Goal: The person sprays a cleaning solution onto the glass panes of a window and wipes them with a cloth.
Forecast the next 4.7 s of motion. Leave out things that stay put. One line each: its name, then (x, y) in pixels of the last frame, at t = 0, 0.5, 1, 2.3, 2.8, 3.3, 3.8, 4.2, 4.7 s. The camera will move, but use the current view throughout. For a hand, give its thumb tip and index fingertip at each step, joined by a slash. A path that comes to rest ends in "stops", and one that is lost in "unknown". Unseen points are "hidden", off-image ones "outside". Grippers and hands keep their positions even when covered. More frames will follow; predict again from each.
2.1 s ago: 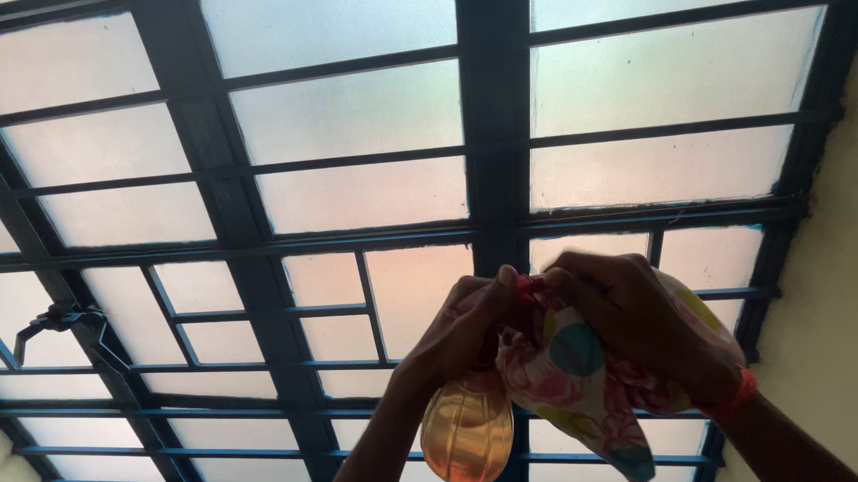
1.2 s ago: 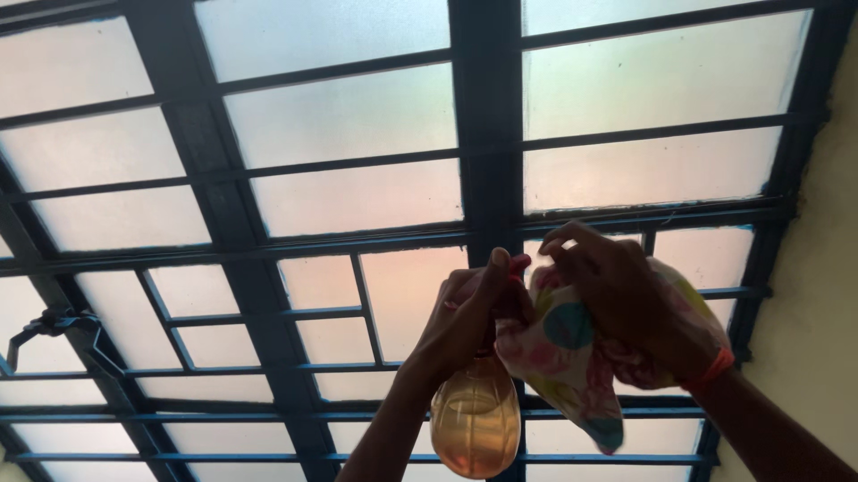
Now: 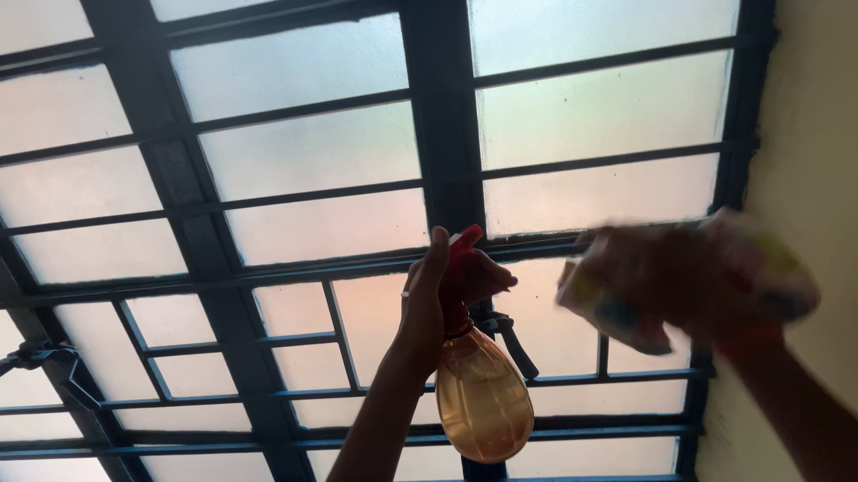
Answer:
translucent amber spray bottle: (483, 394) (480, 412) (513, 380) (495, 402) (487, 404) (477, 411) (493, 403) (495, 406) (501, 390)
floral cloth: (664, 284) outside (475, 479) outside outside outside outside outside outside
red trigger spray head: (463, 252) (446, 269) (478, 268) (385, 184) (459, 264) (465, 275) (489, 283) (461, 278) (449, 263)
left hand: (432, 237)/(495, 272) (465, 319)/(483, 250) (463, 317)/(446, 302) (408, 191)/(407, 154) (491, 282)/(484, 234) (488, 319)/(483, 263) (478, 310)/(483, 290) (466, 301)/(483, 286) (449, 288)/(483, 271)
right hand: (634, 283)/(581, 257) (522, 447)/(501, 389) (491, 416)/(539, 353) (478, 452)/(517, 363) (471, 452)/(507, 356) (495, 456)/(494, 378) (517, 451)/(511, 387) (511, 449)/(513, 379) (533, 427)/(535, 388)

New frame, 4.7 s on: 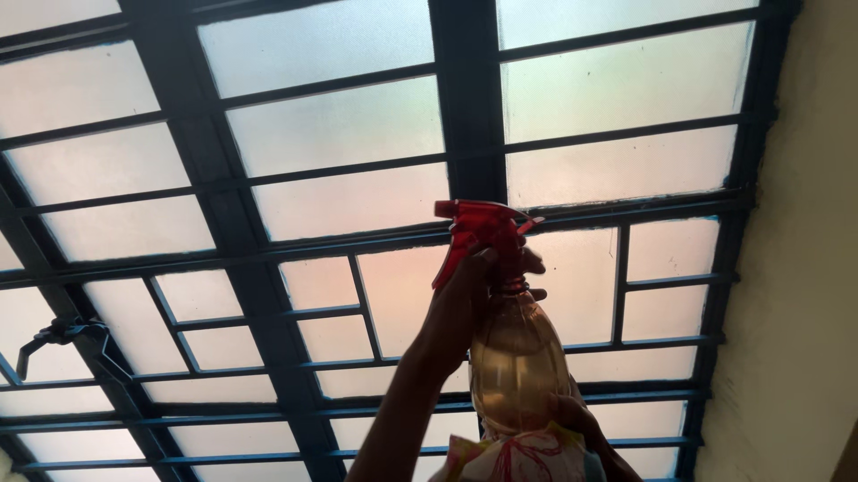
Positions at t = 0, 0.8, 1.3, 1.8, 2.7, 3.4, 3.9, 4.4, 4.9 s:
translucent amber spray bottle: (517, 364) (531, 361) (515, 339) (514, 337) (487, 308) (472, 299) (456, 324) (448, 350) (452, 348)
floral cloth: (516, 458) (505, 453) (492, 447) (541, 454) (532, 412) (549, 384) (543, 401) (520, 408) (530, 405)
red trigger spray head: (485, 230) (514, 220) (473, 216) (521, 196) (473, 179) (492, 176) (462, 180) (449, 234) (458, 236)
left hand: (488, 253)/(516, 239) (508, 259)/(477, 215) (505, 231)/(480, 191) (525, 218)/(536, 235) (494, 209)/(502, 170) (506, 208)/(526, 164) (481, 212)/(494, 181) (465, 249)/(467, 228) (475, 269)/(481, 244)
right hand: (550, 398)/(550, 362) (545, 389)/(551, 345) (503, 379)/(528, 304) (550, 383)/(522, 358) (534, 320)/(527, 288) (473, 336)/(474, 267) (499, 335)/(475, 276) (434, 366)/(448, 319) (443, 367)/(455, 319)

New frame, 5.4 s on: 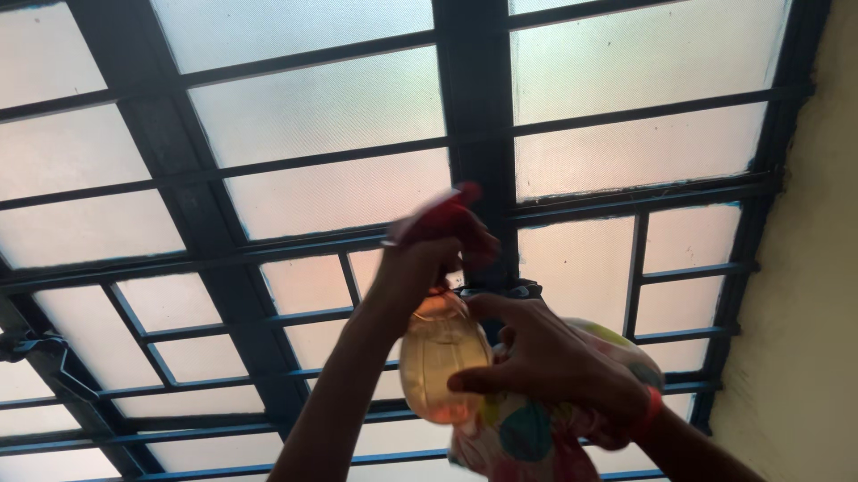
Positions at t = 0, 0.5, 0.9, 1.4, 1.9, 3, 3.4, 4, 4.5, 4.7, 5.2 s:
translucent amber spray bottle: (444, 356) (450, 342) (439, 364) (425, 372) (382, 398) (493, 358) (500, 352) (502, 362) (475, 371) (469, 361) (508, 339)
floral cloth: (539, 426) (476, 439) (459, 451) (554, 425) (547, 337) (633, 199) (639, 200) (639, 197) (639, 201) (641, 201) (658, 211)
red trigger spray head: (440, 220) (408, 206) (412, 229) (390, 250) (350, 266) (483, 223) (493, 219) (475, 226) (463, 227) (457, 221) (506, 201)
left hand: (457, 254)/(467, 213) (439, 221)/(439, 206) (443, 251)/(448, 251) (418, 287)/(421, 249) (379, 286)/(387, 260) (510, 254)/(517, 225) (512, 251)/(513, 232) (491, 264)/(497, 198) (484, 264)/(494, 233) (476, 253)/(484, 216) (521, 229)/(528, 209)
right hand: (459, 380)/(463, 315) (427, 389)/(451, 302) (415, 410)/(443, 329) (398, 422)/(437, 328) (538, 326)/(532, 285) (587, 204)/(616, 147) (587, 204)/(618, 145) (586, 204)/(617, 143) (587, 202)/(617, 150) (591, 200)/(622, 151) (628, 188)/(622, 177)

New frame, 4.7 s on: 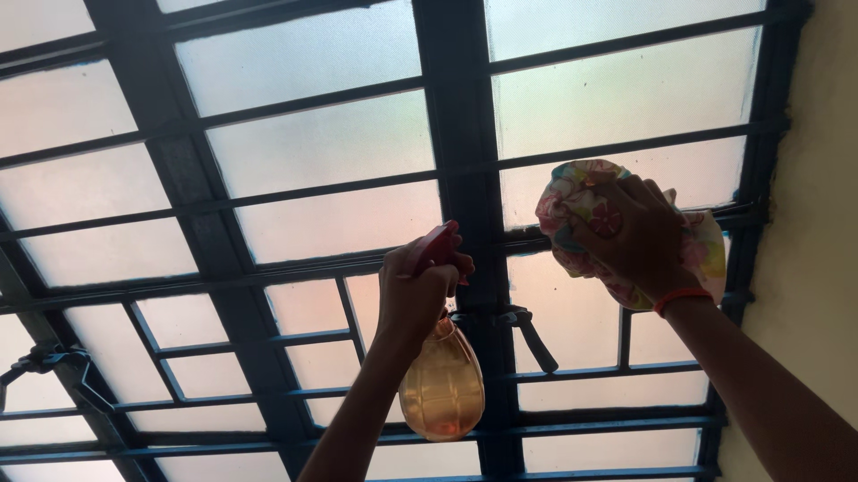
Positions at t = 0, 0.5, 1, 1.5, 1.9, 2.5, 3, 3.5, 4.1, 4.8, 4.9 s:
translucent amber spray bottle: (441, 380) (481, 361) (500, 354) (507, 344) (500, 345) (545, 346) (549, 352) (551, 378) (423, 360) (320, 354) (314, 358)
floral cloth: (613, 232) (624, 242) (629, 246) (629, 245) (635, 246) (689, 218) (714, 217) (694, 218) (600, 217) (542, 222) (540, 227)
red trigger spray head: (433, 249) (480, 231) (506, 230) (496, 221) (503, 221) (534, 215) (528, 215) (534, 244) (397, 234) (311, 237) (308, 242)
left hand: (449, 278)/(459, 244) (494, 257)/(502, 239) (518, 248)/(523, 229) (512, 247)/(507, 202) (523, 242)/(525, 223) (552, 237)/(552, 193) (554, 245)/(554, 207) (557, 269)/(561, 228) (413, 245)/(408, 221) (320, 250)/(328, 235) (316, 254)/(320, 228)
right hand: (566, 231)/(594, 185) (594, 220)/(591, 210) (593, 228)/(597, 206) (599, 227)/(605, 216) (606, 217)/(606, 210) (649, 213)/(675, 170) (686, 185)/(689, 155) (659, 196)/(679, 154) (550, 213)/(564, 161) (505, 211)/(527, 175) (513, 232)/(510, 200)

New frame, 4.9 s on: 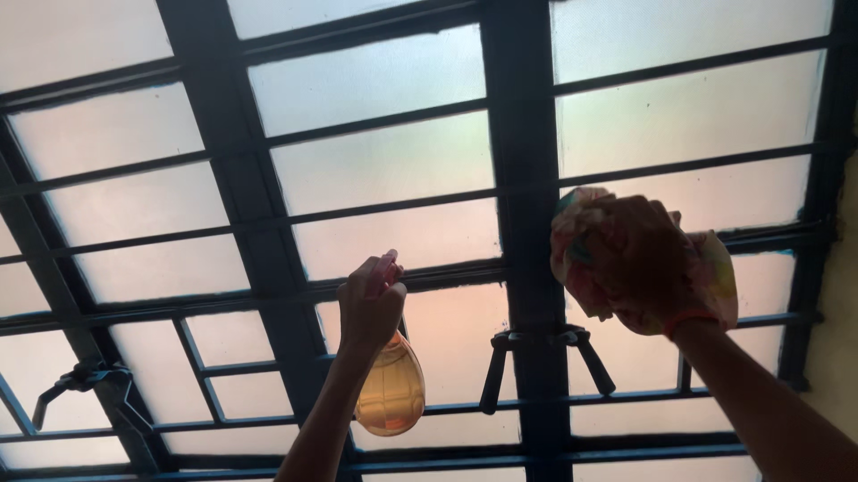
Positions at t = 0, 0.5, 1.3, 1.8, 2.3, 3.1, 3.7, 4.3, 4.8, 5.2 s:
translucent amber spray bottle: (389, 387) (380, 401) (381, 401) (380, 402) (499, 386) (607, 370) (615, 375) (618, 346) (619, 356) (624, 379)
floral cloth: (619, 260) (503, 238) (663, 195) (623, 215) (707, 206) (750, 204) (753, 204) stops
red trigger spray head: (383, 270) (381, 284) (382, 283) (384, 285) (500, 242) (586, 230) (598, 245) (596, 219) (612, 224) (600, 246)
left hand: (392, 282)/(394, 256) (388, 296)/(397, 276) (390, 296)/(394, 272) (393, 301)/(398, 282) (512, 259)/(521, 225) (606, 256)/(605, 248) (613, 259)/(625, 247) (611, 237)/(618, 229) (626, 239)/(627, 212) (617, 264)/(622, 237)
right hand: (590, 264)/(588, 233) (443, 232)/(464, 181) (631, 200)/(671, 149) (592, 247)/(584, 197) (675, 200)/(693, 150) (711, 202)/(748, 156) (715, 200)/(750, 156) (717, 197)/(753, 150) (719, 198)/(756, 150) (718, 201)/(752, 159)

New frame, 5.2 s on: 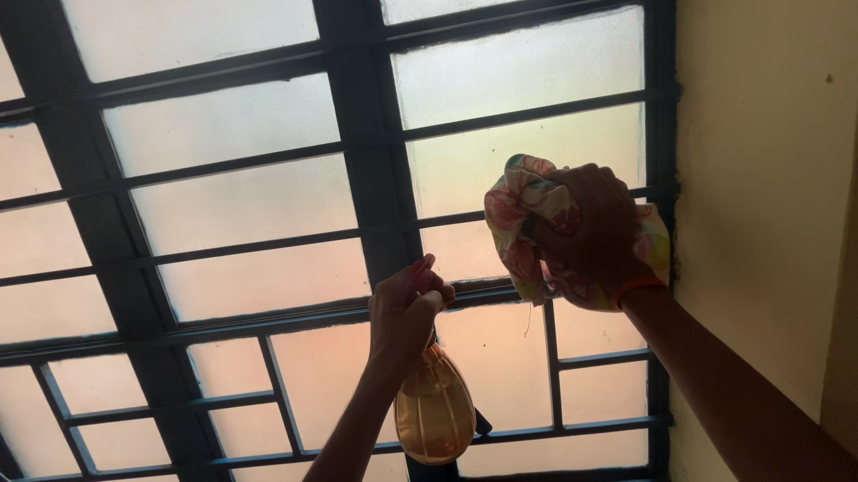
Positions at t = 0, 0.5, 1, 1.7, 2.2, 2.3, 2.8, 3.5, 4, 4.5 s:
translucent amber spray bottle: (434, 406) (413, 416) (411, 416) (402, 428) (391, 434) (390, 425) outside hidden hidden hidden
floral cloth: (558, 232) (559, 234) (560, 231) (562, 232) (554, 235) (542, 243) (535, 242) (530, 240) (533, 238) (535, 234)
red trigger spray head: (420, 274) (408, 278) (400, 278) (382, 292) (388, 296) (381, 290) (322, 466) hidden hidden hidden
left hand: (434, 292)/(442, 265) (421, 303)/(425, 263) (414, 302)/(420, 269) (393, 324)/(414, 287) (400, 326)/(412, 287) (395, 318)/(408, 289) (342, 480)/(341, 443) unknown
right hand: (527, 229)/(549, 192) (529, 231)/(549, 191) (529, 230)/(553, 185) (534, 227)/(556, 185) (520, 216)/(554, 188) (498, 235)/(526, 195) (510, 226)/(534, 192) (514, 227)/(537, 199) (510, 225)/(535, 198) (505, 222)/(534, 201)

